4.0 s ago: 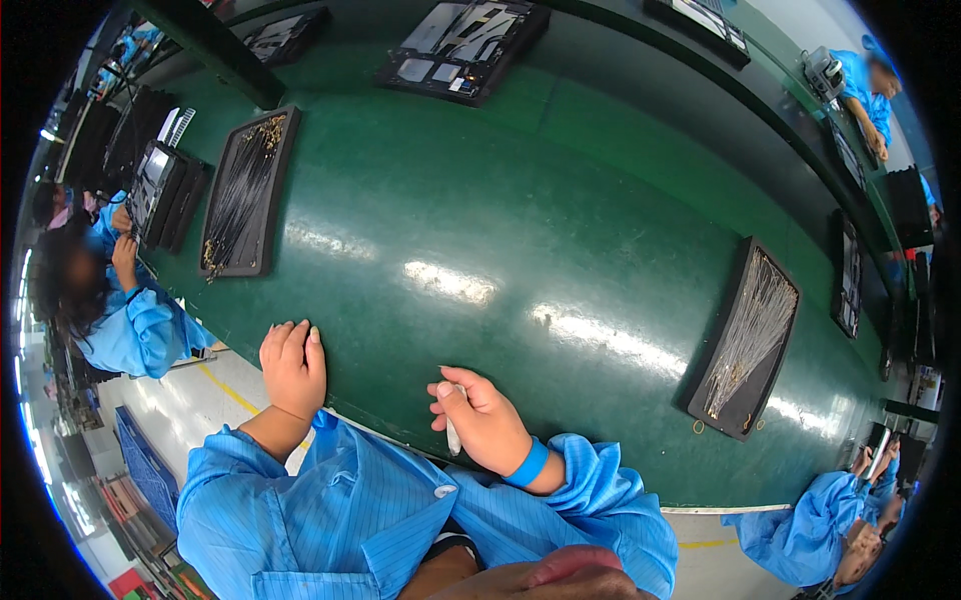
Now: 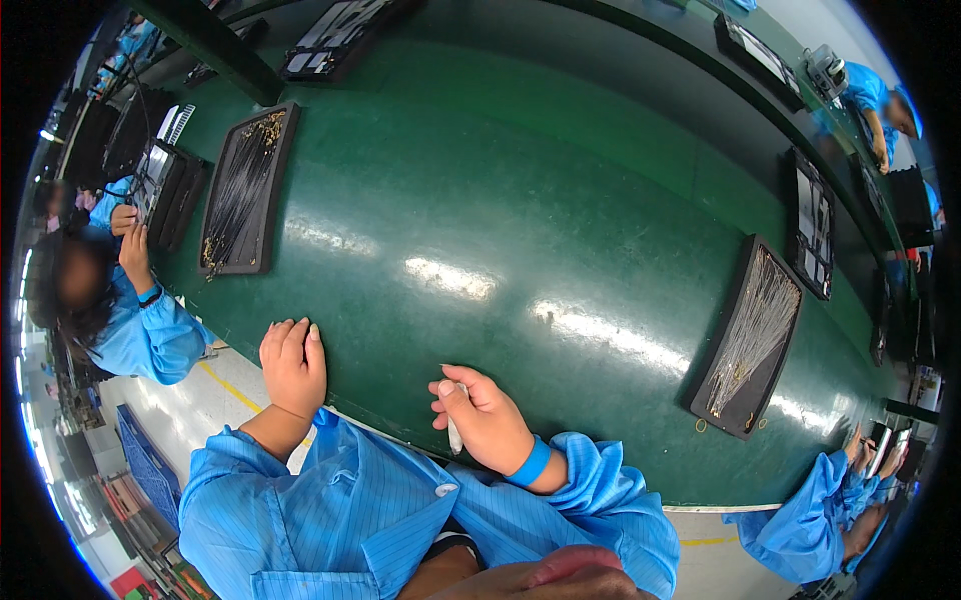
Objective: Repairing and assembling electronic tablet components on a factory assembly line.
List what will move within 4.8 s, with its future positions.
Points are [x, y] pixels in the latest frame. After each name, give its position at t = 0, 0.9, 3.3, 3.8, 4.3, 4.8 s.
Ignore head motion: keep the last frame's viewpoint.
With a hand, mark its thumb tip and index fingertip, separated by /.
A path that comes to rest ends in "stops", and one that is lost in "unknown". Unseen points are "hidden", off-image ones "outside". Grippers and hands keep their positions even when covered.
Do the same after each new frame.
white pointed pen-like tool: hidden [453, 418] [455, 417] [477, 411] [496, 373] [496, 379]
left hand: [313, 334]/[303, 322] [312, 334]/[304, 320] [313, 333]/[305, 321] [322, 332]/[311, 321] [333, 339]/[319, 326] [331, 338]/[318, 326]

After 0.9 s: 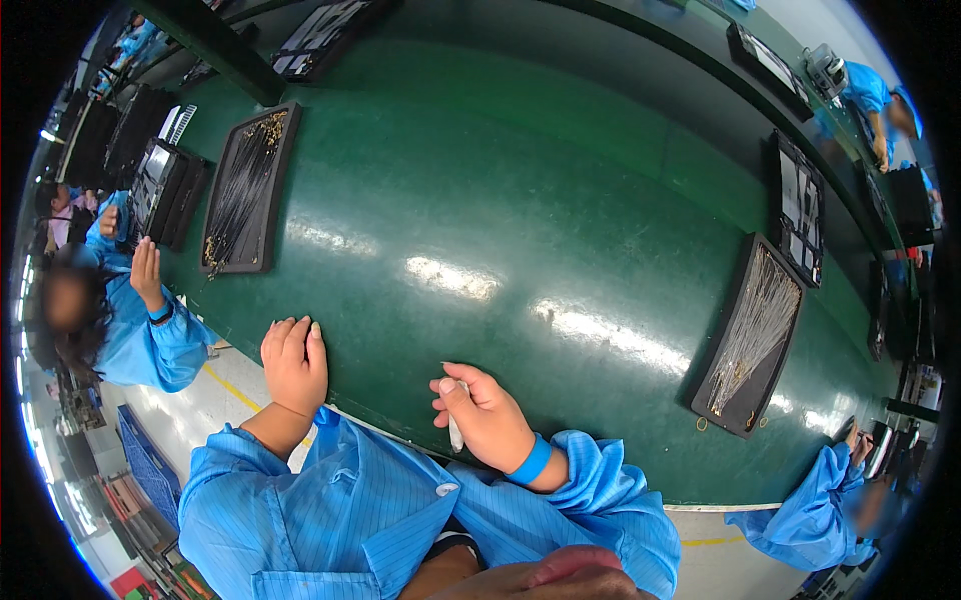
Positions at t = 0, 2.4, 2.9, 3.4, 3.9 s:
white pointed pen-like tool: [455, 417] [458, 416] [480, 410] [499, 372] [498, 378]
left hand: [314, 333]/[306, 319] [315, 332]/[307, 320] [324, 331]/[313, 320] [335, 338]/[321, 325] [333, 337]/[320, 325]
right hand: [443, 386]/[439, 369] [446, 386]/[442, 370] [466, 387]/[462, 367] [494, 363]/[504, 341] [494, 359]/[503, 337]

